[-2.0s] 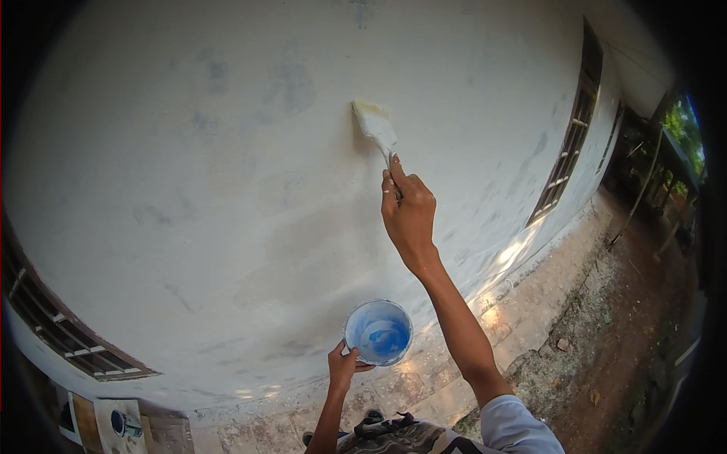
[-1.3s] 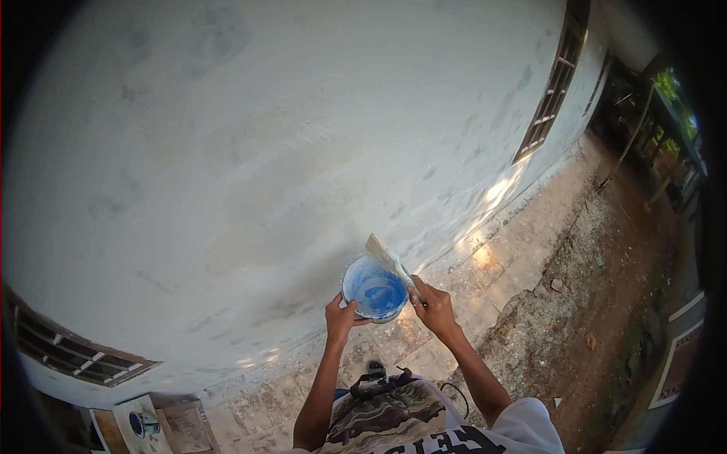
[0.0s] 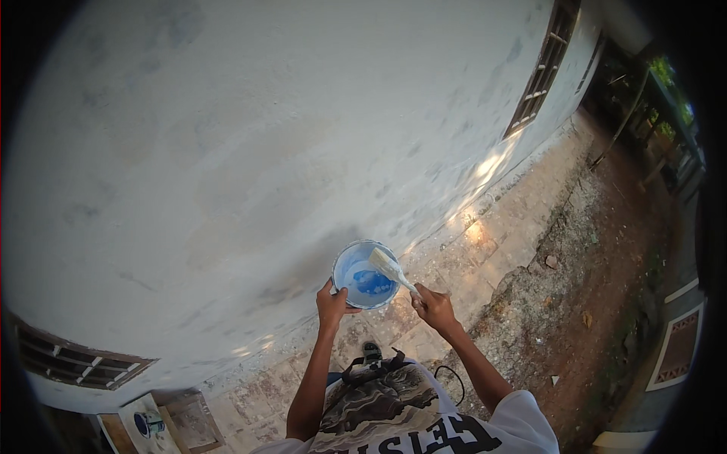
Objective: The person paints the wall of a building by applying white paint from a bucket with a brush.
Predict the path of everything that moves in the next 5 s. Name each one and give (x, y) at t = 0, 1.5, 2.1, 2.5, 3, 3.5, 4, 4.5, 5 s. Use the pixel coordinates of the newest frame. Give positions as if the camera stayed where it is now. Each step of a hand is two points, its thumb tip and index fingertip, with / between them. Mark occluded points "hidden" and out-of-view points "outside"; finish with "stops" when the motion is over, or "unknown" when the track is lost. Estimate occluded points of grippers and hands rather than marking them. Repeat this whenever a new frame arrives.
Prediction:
blue paint bucket: (367, 275) (374, 266) (365, 258) (373, 258) (360, 259) (364, 257) (367, 245) (362, 266) (365, 270)
white paintbrush: (391, 270) (381, 266) (364, 252) (370, 247) (367, 250) (363, 250) (356, 234) (372, 256) (365, 273)
left hand: (345, 290)/(340, 276) (352, 297)/(338, 271) (346, 288)/(328, 263) (348, 286)/(332, 261) (339, 287)/(322, 263) (341, 284)/(324, 260) (345, 279)/(326, 253) (342, 292)/(324, 269) (344, 297)/(327, 274)
right hand: (412, 297)/(415, 284) (378, 284)/(381, 287) (366, 270)/(370, 264) (365, 266)/(372, 254) (367, 272)/(375, 262) (361, 272)/(365, 275) (353, 254)/(360, 247) (372, 275)/(378, 276) (372, 282)/(375, 284)

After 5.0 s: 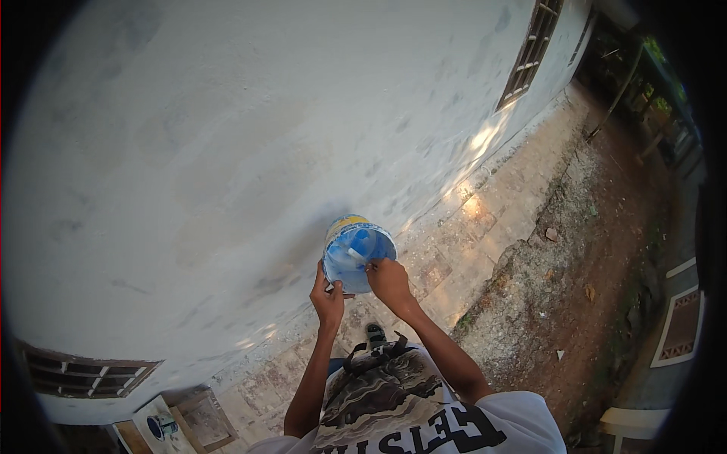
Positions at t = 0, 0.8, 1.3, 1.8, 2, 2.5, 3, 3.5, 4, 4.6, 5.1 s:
blue paint bucket: (359, 253) (357, 257) (346, 261) (356, 263) (357, 263) (358, 254) (362, 254) (358, 253) (354, 265) (345, 266) (355, 259)
white paintbrush: (359, 257) (355, 258) (344, 260) (350, 259) (352, 259) (363, 255) (355, 254) (372, 223) (366, 61) (351, 64) (314, 88)
right hand: (367, 266)/(371, 267) (373, 260)/(372, 264) (372, 273)/(365, 278) (368, 272)/(364, 276) (373, 270)/(367, 278) (386, 268)/(380, 275) (376, 267)/(371, 272) (402, 244)/(392, 245) (357, 96)/(363, 94) (352, 100)/(358, 99) (323, 128)/(329, 116)

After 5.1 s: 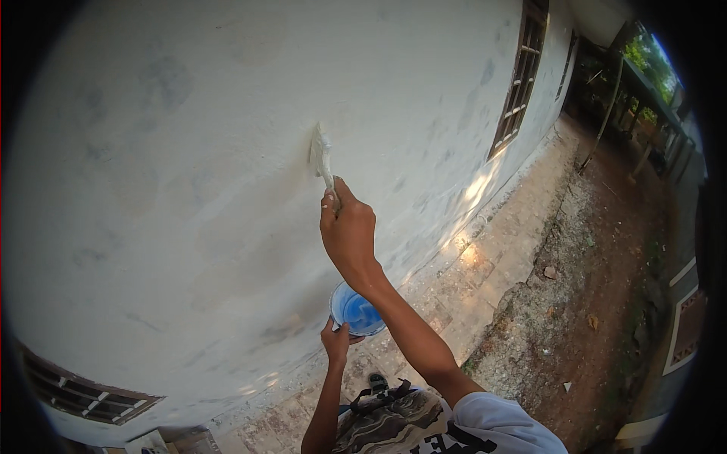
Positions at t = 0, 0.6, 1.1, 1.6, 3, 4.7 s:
blue paint bucket: (358, 310) (369, 292) (369, 293) (366, 294) (362, 305) (388, 252)
white paintbrush: (324, 160) (386, 284) (388, 289) (387, 293) (379, 111) (420, 200)
left hand: (347, 324)/(338, 311) (350, 311)/(349, 301) (351, 310)/(343, 296) (350, 312)/(337, 294) (346, 326)/(332, 309) (375, 273)/(358, 261)
right hand: (331, 196)/(336, 184) (409, 306)/(410, 292) (413, 311)/(414, 298) (412, 318)/(413, 305) (405, 112)/(407, 118) (449, 194)/(452, 203)

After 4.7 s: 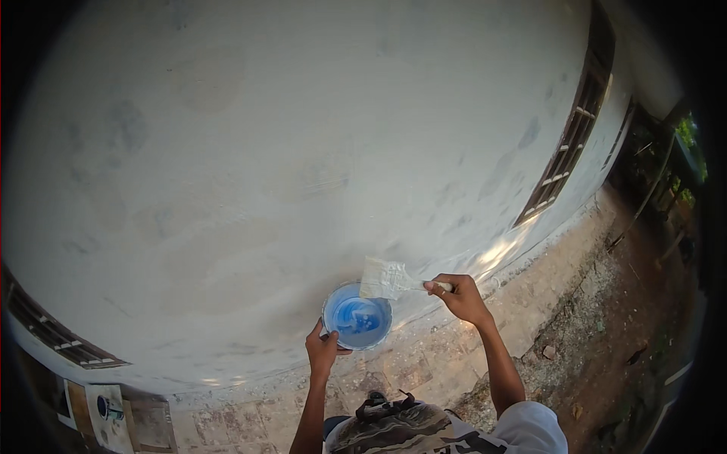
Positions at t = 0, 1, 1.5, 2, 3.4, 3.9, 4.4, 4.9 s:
blue paint bucket: (357, 316) (341, 332) (336, 330) (327, 334) (325, 345) (322, 345) (332, 338) (326, 337)
white paintbrush: (394, 280) (338, 200) (400, 212) (352, 331) (341, 338) (341, 343) (321, 347) (311, 359)
left hand: (335, 334)/(325, 315) (325, 355)/(310, 338) (321, 353)/(305, 337) (315, 358)/(294, 340) (316, 369)/(295, 357) (315, 369)/(291, 354) (326, 369)/(302, 356) (322, 372)/(299, 359)
right hand: (427, 283)/(431, 291) (378, 199)/(380, 194) (428, 225)/(427, 230) (378, 334)/(383, 330) (373, 348)/(374, 349) (372, 350)/(373, 345) (335, 357)/(340, 356) (323, 368)/(327, 364)

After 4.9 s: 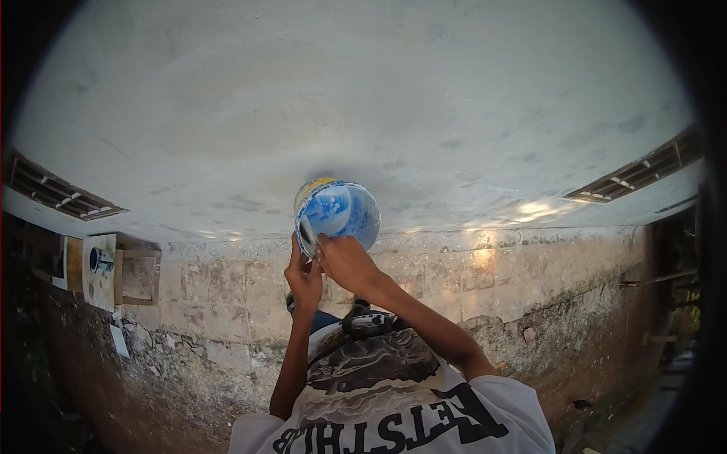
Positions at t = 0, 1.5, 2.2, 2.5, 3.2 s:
blue paint bucket: (336, 216) (318, 220) (293, 222) (266, 228) (210, 234)
white paintbrush: (309, 236) (308, 216) (295, 211) (268, 227) (221, 247)
left hand: (316, 255)/(296, 232) (298, 255)/(276, 231) (277, 256)/(257, 233) (251, 259)/(232, 237) (204, 266)/(187, 247)
right hand: (319, 251)/(326, 248) (320, 240)/(322, 222) (305, 243)/(308, 220) (280, 243)/(282, 226) (227, 254)/(234, 247)

